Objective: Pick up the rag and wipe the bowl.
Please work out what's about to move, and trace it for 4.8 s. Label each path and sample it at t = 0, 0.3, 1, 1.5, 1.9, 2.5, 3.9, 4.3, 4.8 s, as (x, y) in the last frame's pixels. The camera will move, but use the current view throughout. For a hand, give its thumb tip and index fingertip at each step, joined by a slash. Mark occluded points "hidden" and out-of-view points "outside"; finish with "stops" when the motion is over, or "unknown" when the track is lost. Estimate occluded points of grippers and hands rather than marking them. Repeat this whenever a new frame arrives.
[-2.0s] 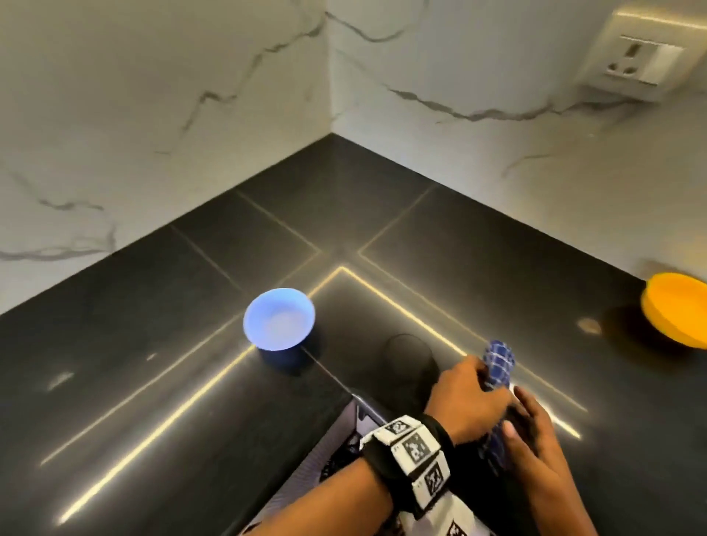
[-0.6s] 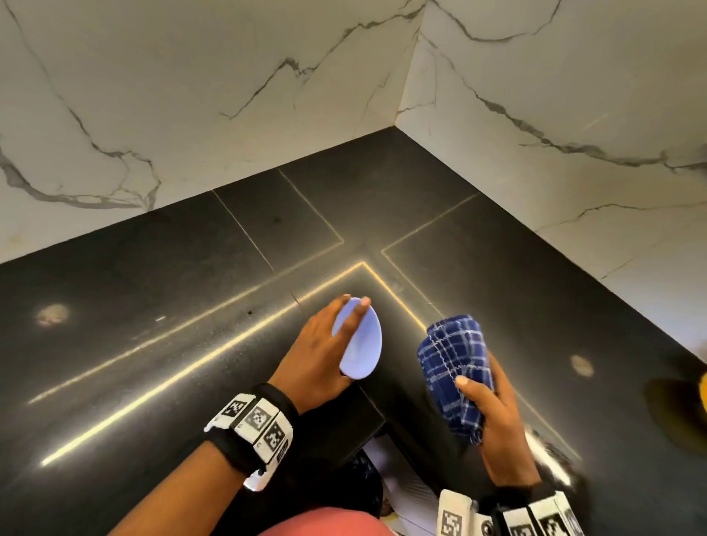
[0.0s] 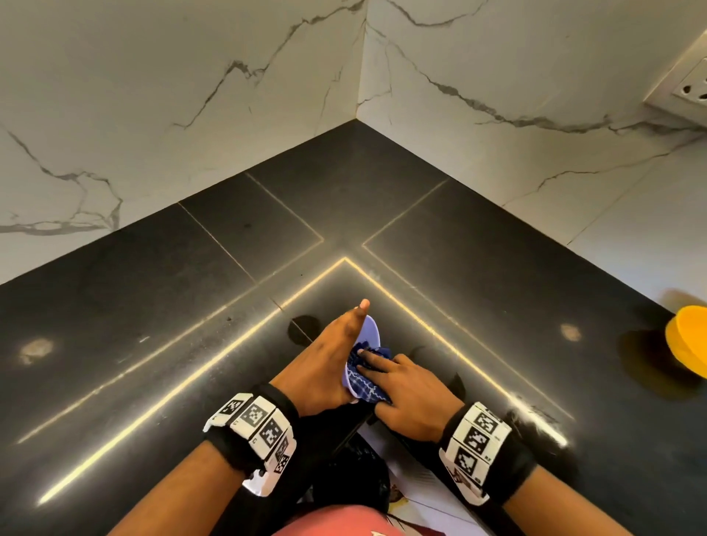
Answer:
light blue plastic bowl: (362, 348) (364, 357) (362, 349) (362, 348) (357, 347) (361, 356) (353, 348) (349, 351) (344, 357)
blue checked rag: (369, 374) (362, 394) (377, 344) (372, 353) (391, 377) (358, 386) (363, 370) (347, 347) (350, 352)
left hand: (368, 393)/(361, 300) (361, 392)/(370, 308) (373, 385)/(384, 320) (349, 383)/(381, 324) (369, 363)/(360, 313) (358, 313)/(365, 321) (354, 294)/(347, 329) (327, 309)/(346, 335) (335, 309)/(353, 335)
right hand: (376, 402)/(352, 366) (364, 411)/(346, 398) (377, 388)/(367, 372) (379, 389)/(370, 378) (387, 391)/(379, 389) (366, 403)/(348, 393) (367, 382)/(372, 387) (343, 378)/(337, 348) (365, 407)/(359, 394)

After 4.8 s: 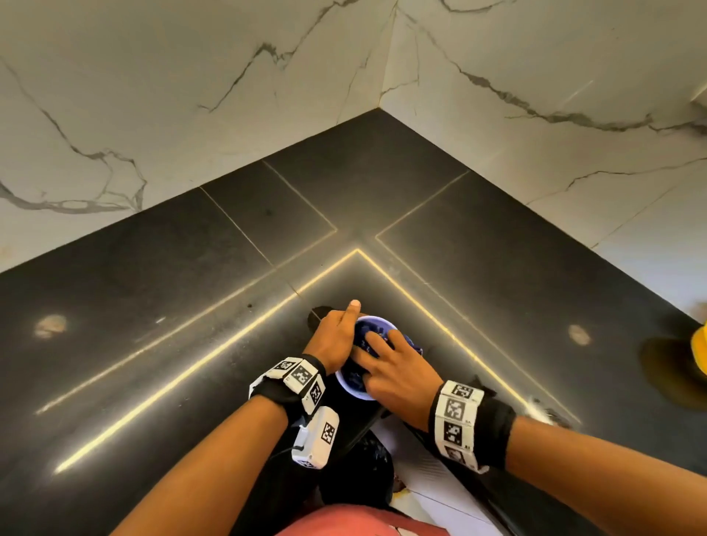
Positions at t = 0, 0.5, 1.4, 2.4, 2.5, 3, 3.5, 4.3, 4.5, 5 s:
light blue plastic bowl: (365, 349) (367, 348) (369, 346) (371, 344) (373, 352) (366, 369) (391, 367) (371, 359) (367, 368) (365, 372)
blue checked rag: (370, 345) (356, 379) (364, 363) (414, 361) (422, 365) (417, 405) (441, 387) (399, 372) (390, 367) (376, 348)
left hand: (357, 301)/(374, 328) (347, 306)/(361, 337) (353, 306)/(353, 344) (358, 309)/(357, 346) (363, 315)/(362, 357) (337, 313)/(355, 347) (400, 328)/(414, 342) (355, 305)/(385, 337) (358, 300)/(379, 331) (361, 330)/(379, 336)
right hand: (384, 400)/(378, 387) (358, 385)/(360, 391) (386, 408)/(379, 392) (365, 378)/(379, 360) (365, 378)/(373, 365) (418, 413)/(411, 381) (449, 392)/(447, 359) (401, 395)/(398, 350) (381, 390)/(384, 346) (381, 384)/(370, 332)

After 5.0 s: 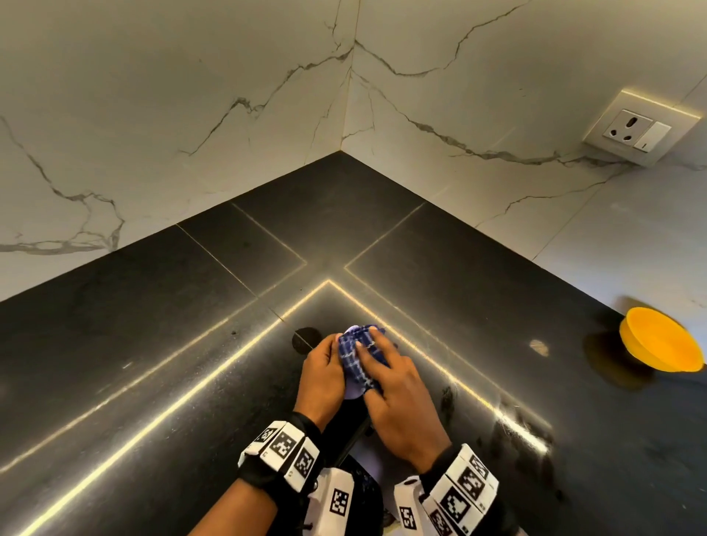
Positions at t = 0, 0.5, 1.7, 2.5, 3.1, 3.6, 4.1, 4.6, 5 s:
light blue plastic bowl: (351, 379) (348, 381) (336, 378) (322, 387) (322, 371) (330, 363) (332, 347) (350, 380) (329, 380)
blue checked rag: (360, 353) (358, 345) (364, 359) (352, 378) (359, 388) (359, 395) (349, 364) (347, 341) (347, 383)
left hand: (344, 341)/(361, 344) (339, 347)/(350, 358) (311, 368)/(324, 375) (292, 376)/(308, 375) (290, 371)/(307, 367) (303, 361)/(318, 365) (299, 342)/(347, 351) (326, 335)/(348, 336) (305, 356)/(328, 365)
right hand: (368, 384)/(353, 339) (368, 383)/(351, 336) (376, 377)/(353, 337) (365, 406)/(349, 358) (369, 409)/(356, 368) (368, 426)/(355, 383) (355, 399)/(332, 375) (355, 353)/(333, 332) (361, 420)/(334, 401)

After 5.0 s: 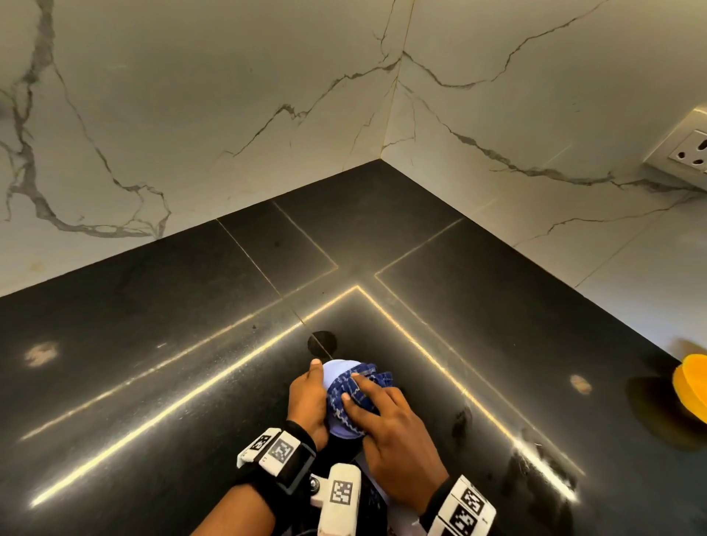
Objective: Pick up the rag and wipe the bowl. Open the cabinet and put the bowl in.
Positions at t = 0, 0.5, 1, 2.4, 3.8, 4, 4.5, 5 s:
light blue plastic bowl: (338, 387) (342, 402) (338, 399) (342, 399) (344, 406) (343, 409) (351, 408) (441, 328)
blue checked rag: (353, 392) (363, 390) (352, 402) (364, 468) (411, 403) (420, 386) (442, 400) (459, 417)
left hand: (317, 359)/(339, 371) (325, 364)/(339, 377) (316, 367)/(332, 378) (305, 377)/(321, 379) (311, 377)/(328, 379) (311, 378)/(330, 382) (325, 368)/(345, 376) (405, 281)/(446, 304)
right hand: (363, 433)/(339, 409) (371, 420)/(361, 395) (361, 418)/(352, 395) (367, 418)/(369, 423) (428, 393)/(420, 375) (442, 378)/(435, 365) (477, 405)/(471, 377) (451, 385)/(483, 317)

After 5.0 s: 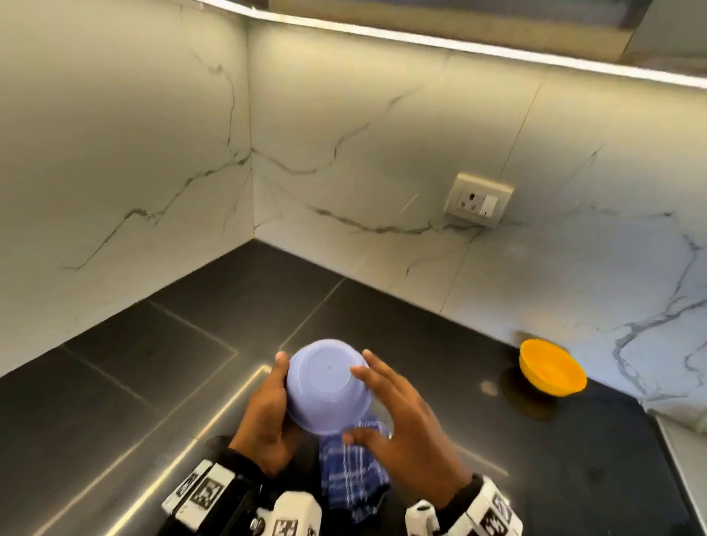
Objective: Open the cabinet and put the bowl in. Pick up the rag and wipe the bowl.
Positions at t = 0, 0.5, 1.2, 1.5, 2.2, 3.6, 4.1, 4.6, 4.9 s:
light blue plastic bowl: (328, 386) (425, 131) outside outside outside hidden hidden hidden hidden
blue checked rag: (352, 470) hidden hidden hidden hidden (381, 438) (517, 405) (645, 485) (665, 499)
left hand: (284, 353)/(328, 362) (375, 35)/(388, 96) outside outside (508, 7)/outside (377, 461)/(388, 395) (509, 397)/(517, 393) (553, 380)/(547, 388) (540, 364)/(535, 371)
right hand: (342, 440)/(350, 367) (435, 199)/(482, 76) outside outside outside (383, 453)/(378, 418) (509, 416)/(501, 399) (623, 455)/(647, 466) (627, 481)/(655, 469)

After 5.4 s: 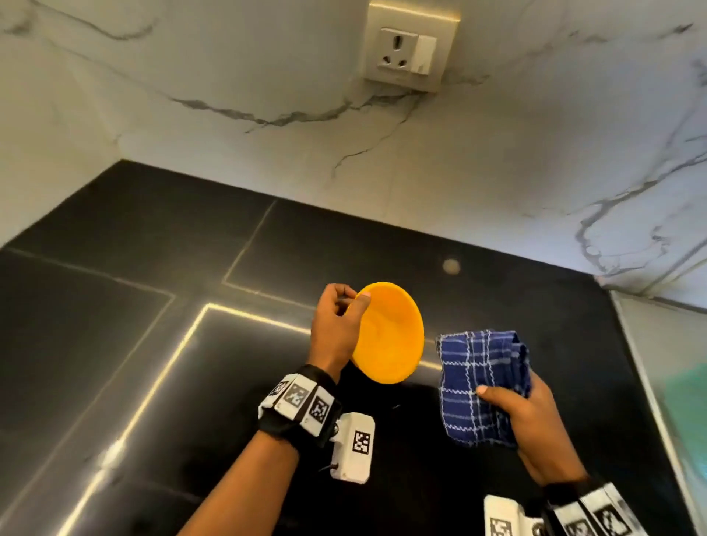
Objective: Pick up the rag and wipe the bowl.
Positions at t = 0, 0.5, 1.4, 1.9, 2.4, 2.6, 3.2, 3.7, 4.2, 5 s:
blue checked rag: (482, 387) (305, 412) (297, 425) (297, 409) (302, 393) (306, 417) (244, 455) (225, 463) (244, 458) (301, 398)
orange plastic bowl: (388, 332) (214, 424) (220, 441) (229, 421) (229, 423) (238, 422) (212, 432) (232, 421) (225, 424) (219, 437)
left hand: (368, 292)/(357, 295) (214, 362)/(229, 355) (245, 388)/(254, 378) (258, 369)/(260, 364) (262, 365)/(260, 361) (276, 372)/(271, 367) (204, 449)/(198, 397) (235, 388)/(250, 362) (247, 376)/(258, 362) (257, 375)/(272, 363)
right hand: (481, 391)/(481, 365) (295, 419)/(303, 375) (253, 483)/(262, 485) (257, 474)/(258, 469) (274, 466)/(265, 455) (260, 476)/(254, 462) (256, 452)/(239, 454) (242, 482)/(229, 475) (259, 470)/(257, 458) (265, 454)/(270, 451)

